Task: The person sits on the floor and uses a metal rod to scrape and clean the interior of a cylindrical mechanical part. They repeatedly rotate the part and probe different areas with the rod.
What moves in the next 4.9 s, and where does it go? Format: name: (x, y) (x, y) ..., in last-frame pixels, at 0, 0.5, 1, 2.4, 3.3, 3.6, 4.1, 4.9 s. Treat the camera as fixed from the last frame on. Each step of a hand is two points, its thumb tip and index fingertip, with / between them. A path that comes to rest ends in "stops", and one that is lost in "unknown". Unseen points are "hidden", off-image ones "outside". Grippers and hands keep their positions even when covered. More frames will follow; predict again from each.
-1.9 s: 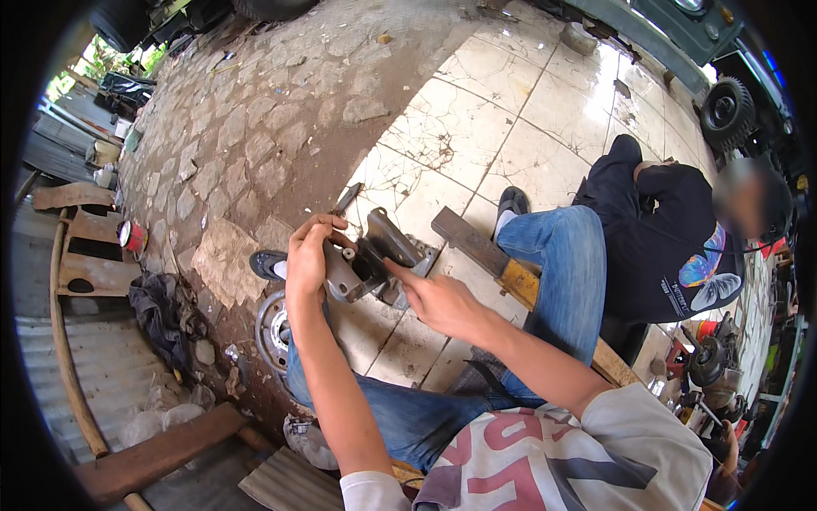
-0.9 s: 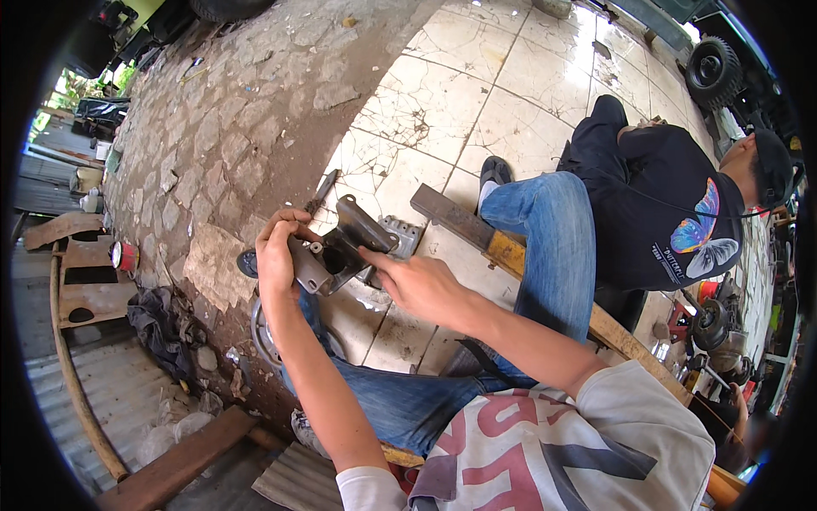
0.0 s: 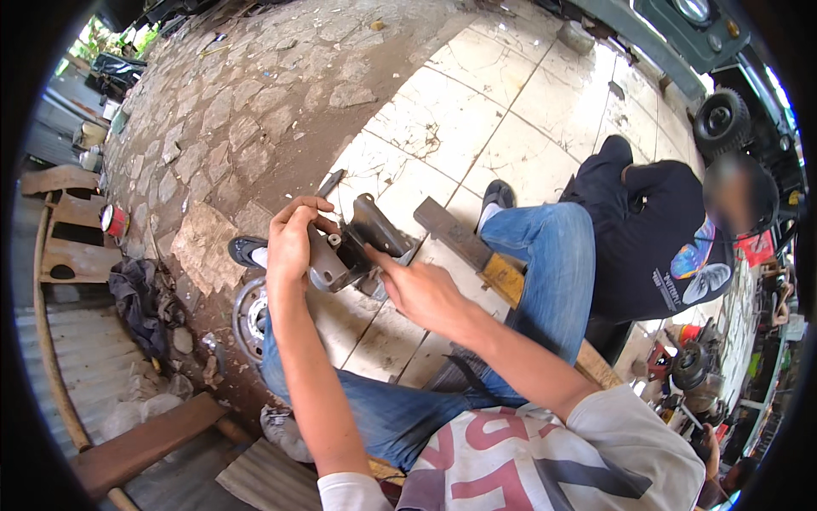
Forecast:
grey metal gearbox housing with brackets: (355, 252) (362, 244) (362, 242) (368, 243) (362, 240) (363, 241) (369, 237) (377, 238)
thin metal scraping rod: (361, 244) (389, 265) (396, 272) (405, 272) (383, 285) (395, 288) (388, 279) (386, 273)
left hand: (313, 210)/(332, 208) (323, 203)/(341, 191) (320, 197)/(337, 179) (332, 198)/(351, 191) (321, 198)/(339, 194) (317, 196)/(333, 193) (322, 194)/(337, 193) (335, 190)/(351, 189)
right hand: (394, 285)/(379, 250) (414, 299)/(397, 266) (421, 306)/(405, 275) (420, 298)/(406, 267) (406, 301)/(394, 281) (410, 303)/(400, 286) (406, 299)/(397, 283) (406, 293)/(398, 276)

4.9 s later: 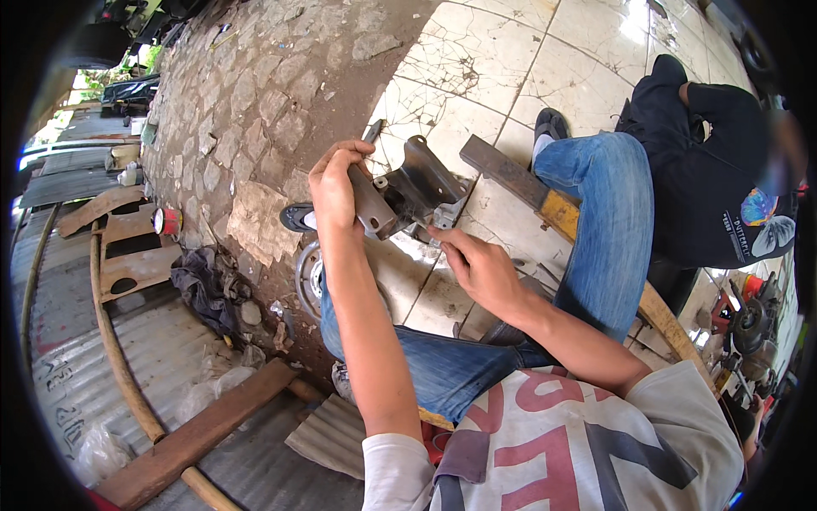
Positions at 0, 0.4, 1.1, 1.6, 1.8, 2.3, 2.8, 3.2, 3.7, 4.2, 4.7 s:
grey metal gearbox housing with brackets: (406, 194) (413, 192) (403, 205) (384, 206) (379, 209) (393, 206) stops
thin metal scraping rod: (424, 227) (418, 223) (420, 235) (412, 249) (397, 251) (392, 234) (399, 256) (378, 239) (390, 247) (389, 248) (381, 236)
left hand: (351, 153)/(369, 147) (357, 152)/(374, 144) (346, 169)/(363, 162) (320, 190)/(330, 179) (312, 204)/(322, 191) (323, 199)/(325, 170) (321, 196)/(301, 155) (320, 203)/(290, 160) (323, 197)/(296, 156) (324, 206)/(300, 161) (326, 204)/(297, 161)
right hand: (448, 247)/(437, 230) (444, 246)/(432, 224) (448, 258)/(435, 236) (442, 274)/(425, 249) (430, 279)/(411, 256) (420, 262)/(403, 237) (417, 274)/(403, 251) (404, 273)/(391, 250) (408, 271)/(396, 248) (406, 269)/(392, 245) (404, 263)/(391, 240)

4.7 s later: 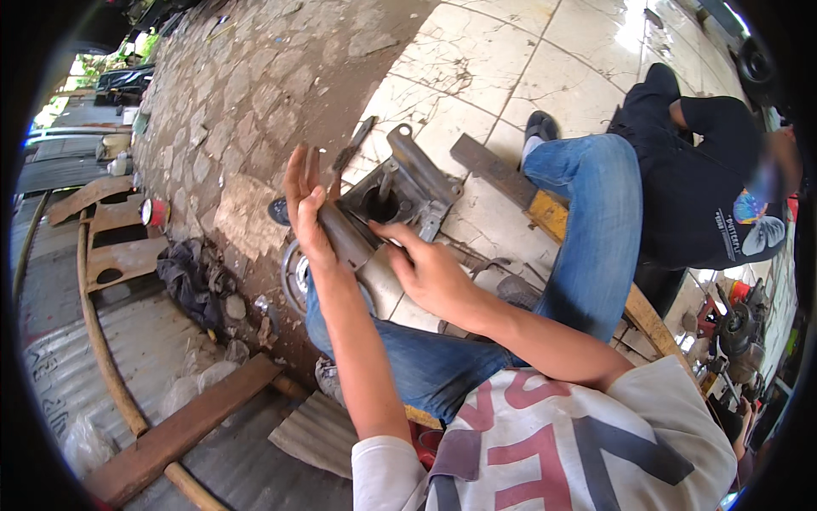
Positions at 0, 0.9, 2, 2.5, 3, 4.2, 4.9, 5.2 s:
grey metal gearbox housing with brackets: (384, 202) (390, 209) (393, 218) (391, 218) (392, 218) (390, 210) (380, 213) (381, 207)
thin metal scraping rod: (371, 227) (388, 242) (400, 252) (398, 233) (396, 233) (392, 237) (376, 242) (373, 235)
left hand: (318, 193)/(291, 150) (326, 198)/(301, 154) (331, 211)/(296, 165) (334, 217)/(333, 169) (337, 215)/(359, 192) (327, 205)/(347, 200) (322, 205)/(309, 191) (324, 201)/(310, 185)
right hand: (394, 255)/(381, 232) (403, 261)/(390, 236) (423, 277)/(408, 253) (417, 262)/(402, 233) (416, 259)/(402, 230) (414, 257)/(396, 236) (406, 270)/(385, 241) (401, 265)/(382, 236)

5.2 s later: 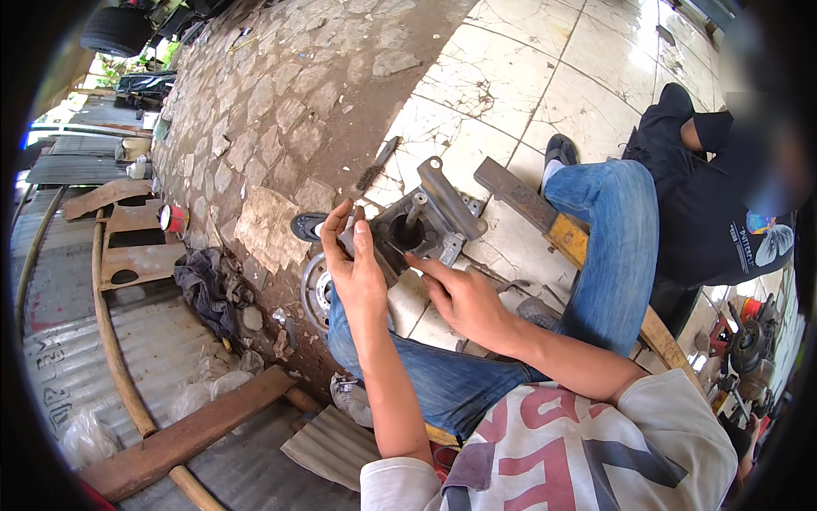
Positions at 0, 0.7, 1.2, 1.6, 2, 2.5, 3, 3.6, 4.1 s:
thin metal scraping rod: (403, 255) (402, 260) (395, 246) (402, 266) (405, 268) (398, 259) (407, 263) (420, 278) (407, 257)
left hand: (357, 221)/(343, 205) (347, 221)/(346, 209) (347, 224)/(354, 207) (342, 230)/(349, 212) (347, 225)/(343, 208) (353, 229)/(348, 211) (350, 229)/(342, 211) (351, 231)/(346, 213) (345, 220)/(339, 204)
right hand: (429, 286)/(412, 257) (430, 284)/(413, 263) (423, 270)/(408, 252) (431, 286)/(414, 268) (429, 286)/(414, 267) (423, 285)/(411, 262) (428, 288)/(414, 264) (440, 295)/(427, 274) (435, 288)/(420, 263)

